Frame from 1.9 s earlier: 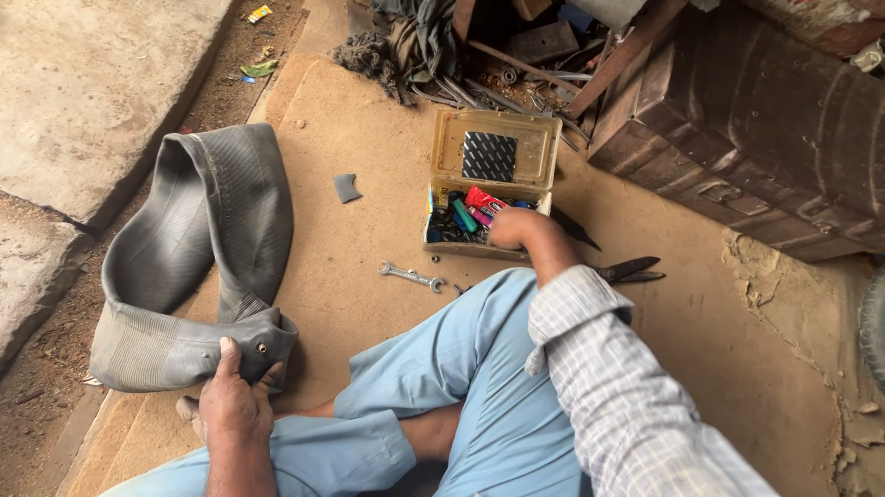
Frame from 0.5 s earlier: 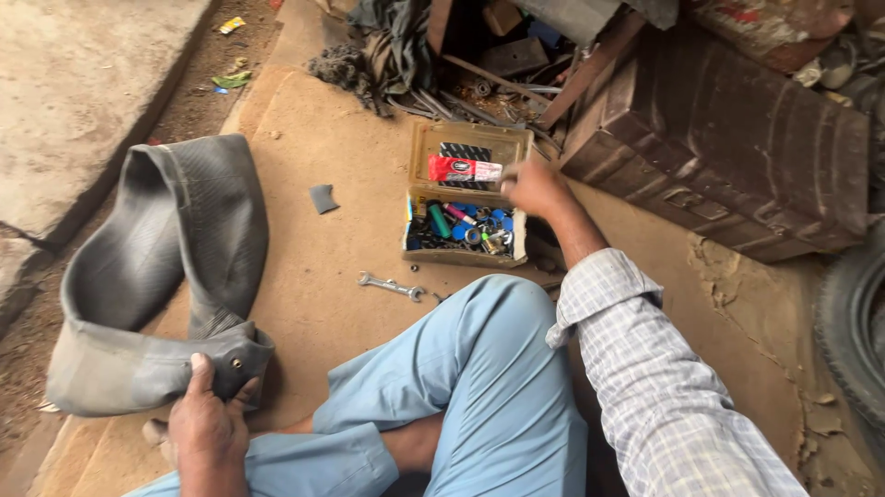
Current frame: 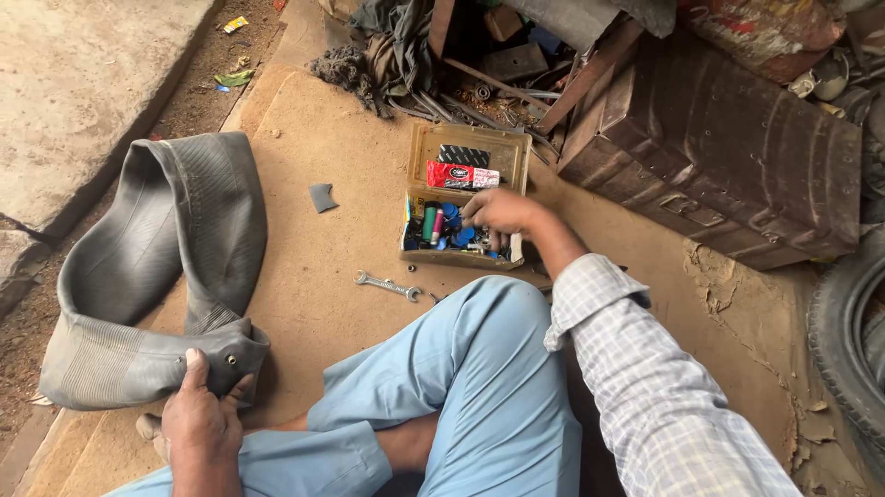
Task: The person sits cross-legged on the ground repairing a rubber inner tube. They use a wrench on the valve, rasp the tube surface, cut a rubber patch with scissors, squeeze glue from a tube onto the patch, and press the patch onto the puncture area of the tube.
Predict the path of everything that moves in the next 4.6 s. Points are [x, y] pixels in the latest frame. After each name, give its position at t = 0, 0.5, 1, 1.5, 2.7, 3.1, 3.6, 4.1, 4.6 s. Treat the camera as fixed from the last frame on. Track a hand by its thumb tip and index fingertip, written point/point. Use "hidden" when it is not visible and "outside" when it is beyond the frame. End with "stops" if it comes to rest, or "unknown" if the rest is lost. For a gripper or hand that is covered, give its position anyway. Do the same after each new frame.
green rubber patch roll: [429, 222] [429, 222] [429, 222] [429, 222] [429, 222] [438, 209] [340, 282] [286, 361] [245, 350]
left hand: [187, 353]/[206, 360] [187, 353]/[204, 366] [188, 352]/[208, 357] [187, 352]/[204, 357] [190, 351]/[219, 357] [176, 349]/[209, 341] [222, 348]/[230, 353] [300, 370]/[274, 344] [262, 349]/[248, 340]
right hand: [479, 219]/[467, 216] [508, 216]/[506, 224] [486, 202]/[481, 202] [466, 223]/[447, 208] [444, 243]/[440, 218] [443, 215]/[446, 197] [358, 268]/[354, 265] [295, 330]/[311, 337] [418, 220]/[420, 224]

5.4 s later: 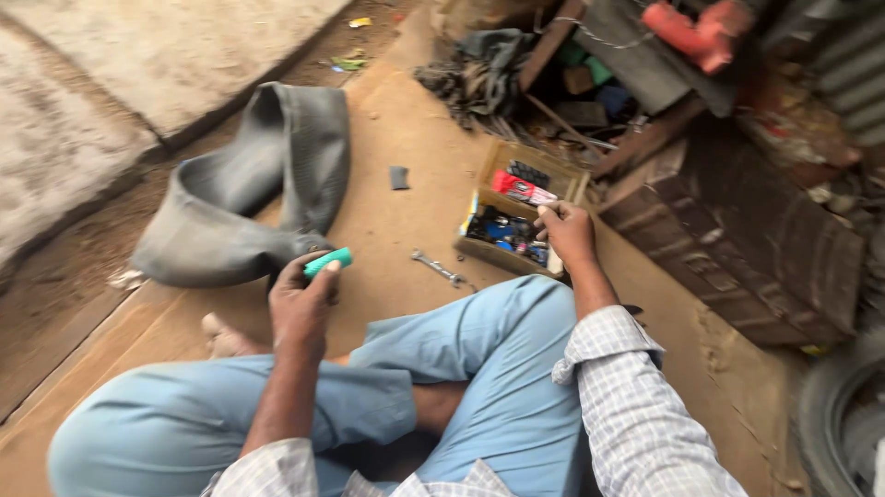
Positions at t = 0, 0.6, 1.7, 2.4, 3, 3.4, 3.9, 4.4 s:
large metal scissors: [629, 311] hidden [621, 313] [601, 285] [572, 245] [418, 274] [407, 285] [391, 314]
right hand: [543, 209]/[541, 213] [586, 214]/[586, 210] [578, 308]/[579, 310] [558, 258]/[549, 262] [569, 269]/[547, 276] [418, 308]/[408, 314] [404, 320]/[400, 324] [399, 357]/[414, 360]

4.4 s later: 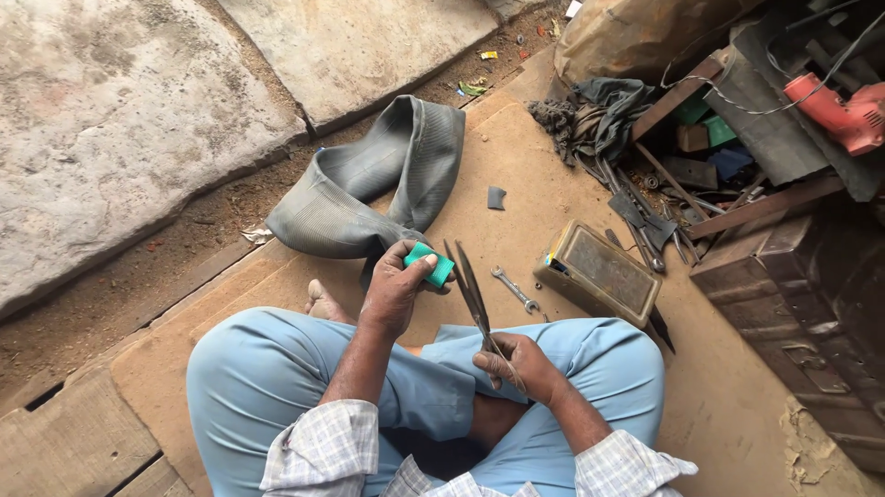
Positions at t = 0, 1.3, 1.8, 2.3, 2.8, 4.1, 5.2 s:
green rubber patch roll: [429, 264] [440, 276] stops
left hand: [430, 256]/[430, 251] [448, 270]/[440, 257] [449, 281]/[442, 254] [449, 279]/[442, 253] [449, 281]/[442, 251] [442, 279]/[440, 249] [451, 284]/[445, 254]
right hand: [476, 358]/[485, 366] [475, 364]/[491, 369] [477, 368]/[515, 363] [476, 366]/[515, 356] [476, 365]/[513, 357] [475, 363]/[516, 355] [471, 356]/[507, 349]

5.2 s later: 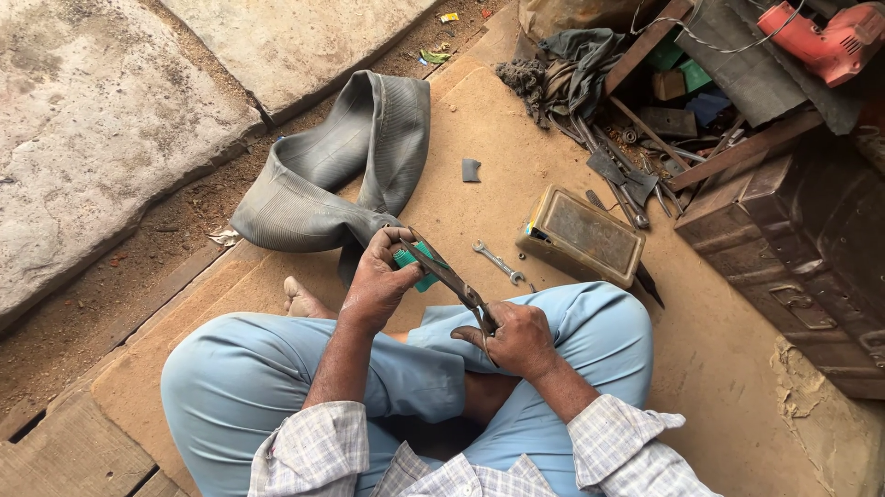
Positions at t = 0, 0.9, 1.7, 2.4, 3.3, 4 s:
green rubber patch roll: [416, 264] [422, 268] [413, 262] [398, 251] [412, 261] [424, 274]
left hand: [425, 267]/[415, 237] [418, 254]/[422, 251] [411, 249]/[412, 246] [387, 235]/[388, 233] [409, 245]/[411, 243] [423, 258]/[427, 255]

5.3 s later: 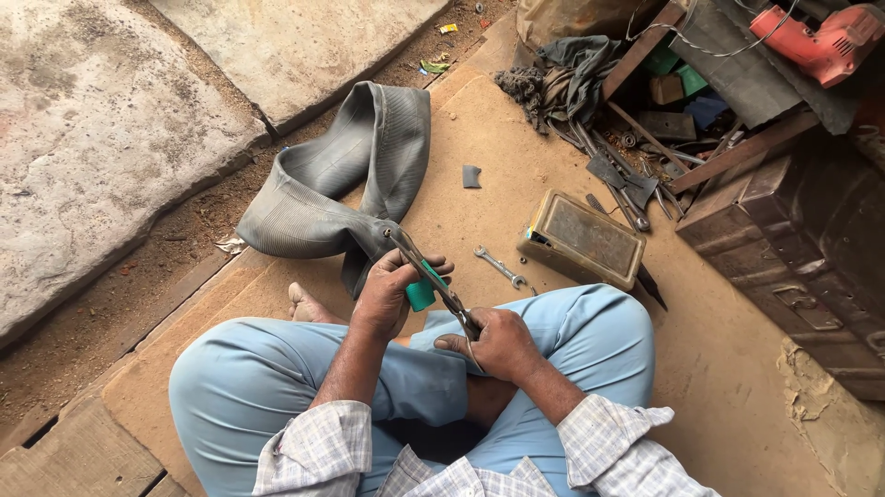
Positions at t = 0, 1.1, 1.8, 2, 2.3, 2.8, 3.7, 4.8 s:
red and white glue tube: hidden hidden hidden hidden hidden hidden [601, 212] [445, 273]
green rubber patch roll: [419, 293] [434, 295] [490, 264] [524, 253] [561, 232] stops
large metal scissors: [449, 298] [716, 315] [672, 347] stops
yellowish plastic box with hinged lid: [582, 242] [582, 242] [594, 240] [595, 237] [603, 232] [593, 224] stops
thin green rubber strip: [434, 272] hidden [488, 283] [519, 269] hidden hidden hidden [480, 268]
left hand: [424, 262]/[432, 257] [438, 283]/[440, 283] [501, 256]/[489, 244] [538, 243]/[528, 232] [589, 200]/[568, 213] [487, 228]/[478, 233] [498, 290]/[495, 285] [415, 268]/[419, 267]
right hand: [437, 347]/[477, 339] [687, 309]/[687, 335] [624, 284]/[638, 242] [667, 237]/[670, 227] [676, 219]/[683, 227] [607, 248]/[608, 236] [645, 215]/[655, 201] [480, 236]/[492, 257]

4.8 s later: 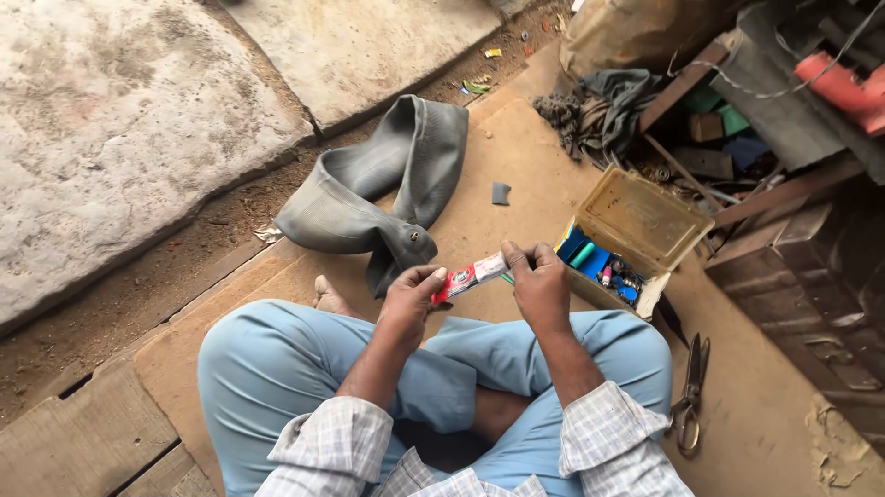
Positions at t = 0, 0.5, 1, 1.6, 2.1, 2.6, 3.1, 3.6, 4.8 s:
red and white glue tube: [469, 277] [440, 290] [441, 294] [456, 310] [485, 266] [461, 237] [450, 233] [449, 233] [448, 224]
left hand: [440, 271]/[444, 270] [429, 271]/[432, 276] [431, 274]/[432, 279] [428, 271]/[414, 271] [391, 229]/[391, 232] [401, 260]/[398, 264] [410, 260]/[406, 271] stops
right hand: [507, 245]/[516, 267] [464, 292]/[452, 280] [458, 295]/[465, 285] [454, 304]/[451, 315] [484, 264]/[486, 279] [451, 240]/[454, 248] [435, 240]/[442, 245] [433, 242]/[442, 242] [431, 235]/[441, 233]

